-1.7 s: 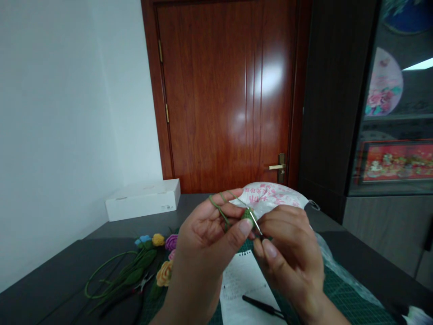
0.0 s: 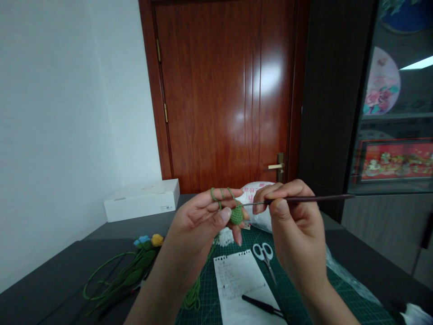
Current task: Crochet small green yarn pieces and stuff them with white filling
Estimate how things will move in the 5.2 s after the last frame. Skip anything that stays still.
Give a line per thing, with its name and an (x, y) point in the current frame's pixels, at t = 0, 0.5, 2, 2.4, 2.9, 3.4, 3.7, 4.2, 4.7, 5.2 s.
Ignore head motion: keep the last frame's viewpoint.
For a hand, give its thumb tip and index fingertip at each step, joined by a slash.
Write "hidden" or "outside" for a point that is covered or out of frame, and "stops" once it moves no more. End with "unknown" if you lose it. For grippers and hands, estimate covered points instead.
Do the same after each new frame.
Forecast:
crochet hook with dark brown handle: (296, 199) (283, 195) (275, 195) (268, 196) (272, 196) (271, 194) (276, 193) (285, 190) (293, 191) (290, 191)
small green crocheted piece: (236, 216) (236, 218) (240, 217) (242, 218) (241, 212) (247, 215) (242, 213) (243, 217) (243, 218) (244, 222)
left hand: (240, 208)/(245, 196) (237, 211)/(246, 201) (239, 209)/(251, 204) (245, 212)/(245, 190) (255, 217)/(240, 186) (251, 217)/(243, 190) (251, 219)/(241, 191) (250, 222)/(242, 196) (248, 222)/(244, 200) (254, 232)/(244, 195)
right hand: (273, 197)/(275, 202) (275, 189)/(274, 204) (276, 183)/(276, 204) (263, 187)/(266, 209) (257, 197)/(259, 198) (262, 195)/(262, 197) (270, 192)/(268, 197) (283, 191)/(277, 196) (288, 199)/(282, 197) (291, 197)/(281, 197)

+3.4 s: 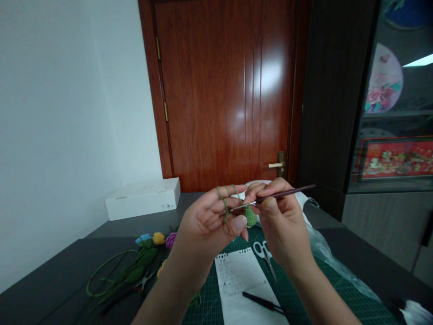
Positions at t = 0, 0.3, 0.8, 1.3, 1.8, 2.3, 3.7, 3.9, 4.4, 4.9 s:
crochet hook with dark brown handle: (273, 196) (279, 195) (288, 191) (296, 193) (293, 193) (300, 197) (308, 257) (303, 256) (276, 266) (310, 235)
small green crocheted piece: (250, 217) (245, 214) (246, 218) (246, 219) (247, 223) (246, 223) (245, 215) (246, 216) (250, 212) (242, 207)
left hand: (254, 219)/(245, 191) (254, 220)/(244, 192) (253, 223)/(244, 198) (251, 223)/(246, 201) (258, 233)/(247, 197) (252, 230)/(246, 201) (249, 218)/(236, 190) (249, 216)/(239, 189) (254, 212)/(233, 184) (247, 205)/(231, 181)
right hand: (265, 196)/(264, 199) (273, 194)/(271, 198) (286, 193)/(280, 197) (291, 201)/(285, 199) (294, 199)/(284, 199) (298, 206)/(286, 205) (270, 238)/(262, 236) (270, 239)/(260, 231) (256, 227)/(255, 232) (275, 217)/(283, 218)

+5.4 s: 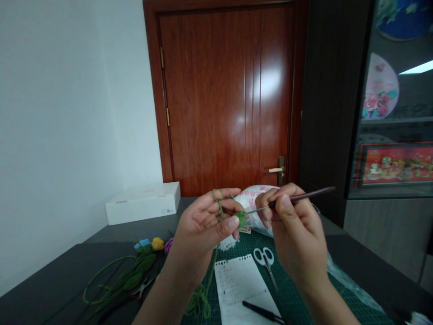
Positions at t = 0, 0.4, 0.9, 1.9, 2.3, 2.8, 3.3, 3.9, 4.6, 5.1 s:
crochet hook with dark brown handle: (291, 200) (285, 228) (296, 203) (275, 205) (271, 203) (283, 201) (313, 214) (321, 264) (325, 246) (322, 240)
small green crocheted piece: (240, 218) (241, 214) (246, 226) (244, 221) (247, 222) stops
left hand: (245, 219)/(240, 194) (245, 214)/(237, 188) (245, 223)/(252, 196) (256, 226)/(240, 190) (250, 222)/(243, 195) (250, 226)/(242, 198) (251, 229)/(242, 201) (252, 227)/(239, 199) stops
right hand: (278, 195)/(276, 209) (251, 213)/(258, 221) (289, 202)/(284, 207) (257, 206)/(262, 207) (260, 204)/(263, 207) (276, 203)/(275, 206) (284, 213)/(289, 214) (277, 247)/(274, 244) (287, 236)/(294, 228) (288, 231)/(296, 228)

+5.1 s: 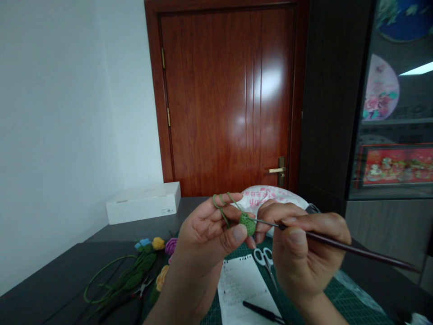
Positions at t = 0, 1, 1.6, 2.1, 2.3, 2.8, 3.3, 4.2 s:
crochet hook with dark brown handle: (321, 239) (311, 247) (316, 243) (313, 251) (312, 253) (292, 240) (291, 215) (297, 256)
left hand: (254, 225)/(242, 198) (253, 224)/(240, 195) (252, 228)/(235, 198) (255, 227)/(238, 196) (256, 228)/(239, 196) (255, 231)/(239, 196) (257, 233)/(241, 199) (248, 223)/(232, 206)
right hand: (288, 230)/(296, 228) (281, 235)/(290, 237) (283, 229)/(289, 236) (280, 237)/(291, 238) (280, 244)/(295, 239) (275, 236)/(285, 239) (286, 207)/(286, 223) (267, 241)/(260, 255)

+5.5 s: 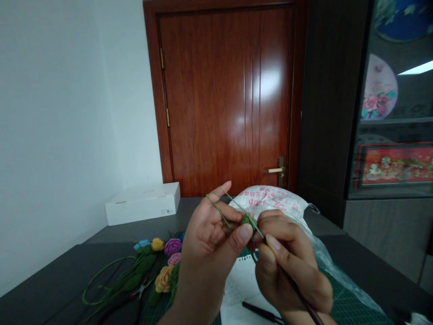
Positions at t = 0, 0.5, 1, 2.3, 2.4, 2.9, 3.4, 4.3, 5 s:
crochet hook with dark brown handle: (284, 273) (280, 273) (290, 261) (287, 212) (293, 234) (300, 210) (278, 204) (272, 202) (282, 198)
small green crocheted piece: (248, 222) (241, 218) (243, 220) (241, 218) (244, 218) (246, 225) (239, 218) (245, 222) (245, 227)
left hand: (253, 224)/(228, 185) (245, 219)/(221, 179) (248, 222)/(227, 176) (245, 214)/(239, 185) (249, 216)/(239, 187) (247, 219)/(245, 191) (252, 221)/(232, 184) (258, 229)/(242, 195) (253, 232)/(244, 200)
right hand: (264, 240)/(259, 247) (253, 239)/(251, 244) (269, 238)/(264, 242) (262, 206)/(269, 213) (256, 216)/(261, 223) (287, 205)/(283, 212) (261, 200)/(259, 208) (266, 202)/(261, 205) (281, 200)/(275, 204)

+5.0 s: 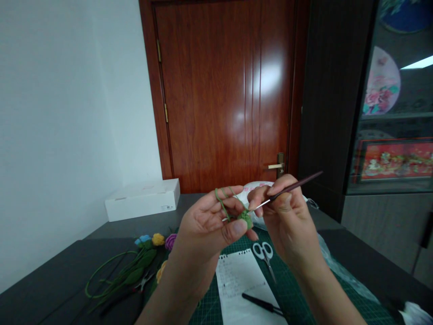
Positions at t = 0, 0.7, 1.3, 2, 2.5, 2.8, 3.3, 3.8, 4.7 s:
crochet hook with dark brown handle: (284, 190) (330, 224) (334, 236) (324, 255) (293, 259) (303, 245) (302, 261) (298, 260) (288, 268)
small green crocheted piece: (246, 220) (243, 218) (242, 218) (241, 215) (237, 215) (239, 219) (239, 216) (247, 219) (241, 211)
left hand: (254, 225)/(244, 194) (254, 222)/(237, 189) (251, 221)/(239, 206) (250, 218)/(234, 197) (246, 217)/(228, 198) (254, 221)/(230, 197) (254, 217)/(231, 190) (268, 228)/(234, 184) (250, 210)/(224, 173)
right hand: (283, 192)/(276, 197) (279, 225)/(277, 220) (275, 229)/(272, 226) (278, 242)/(277, 228) (258, 235)/(258, 242) (270, 229)/(279, 233) (263, 238)/(276, 248) (268, 236)/(272, 253) (265, 230)/(254, 236)

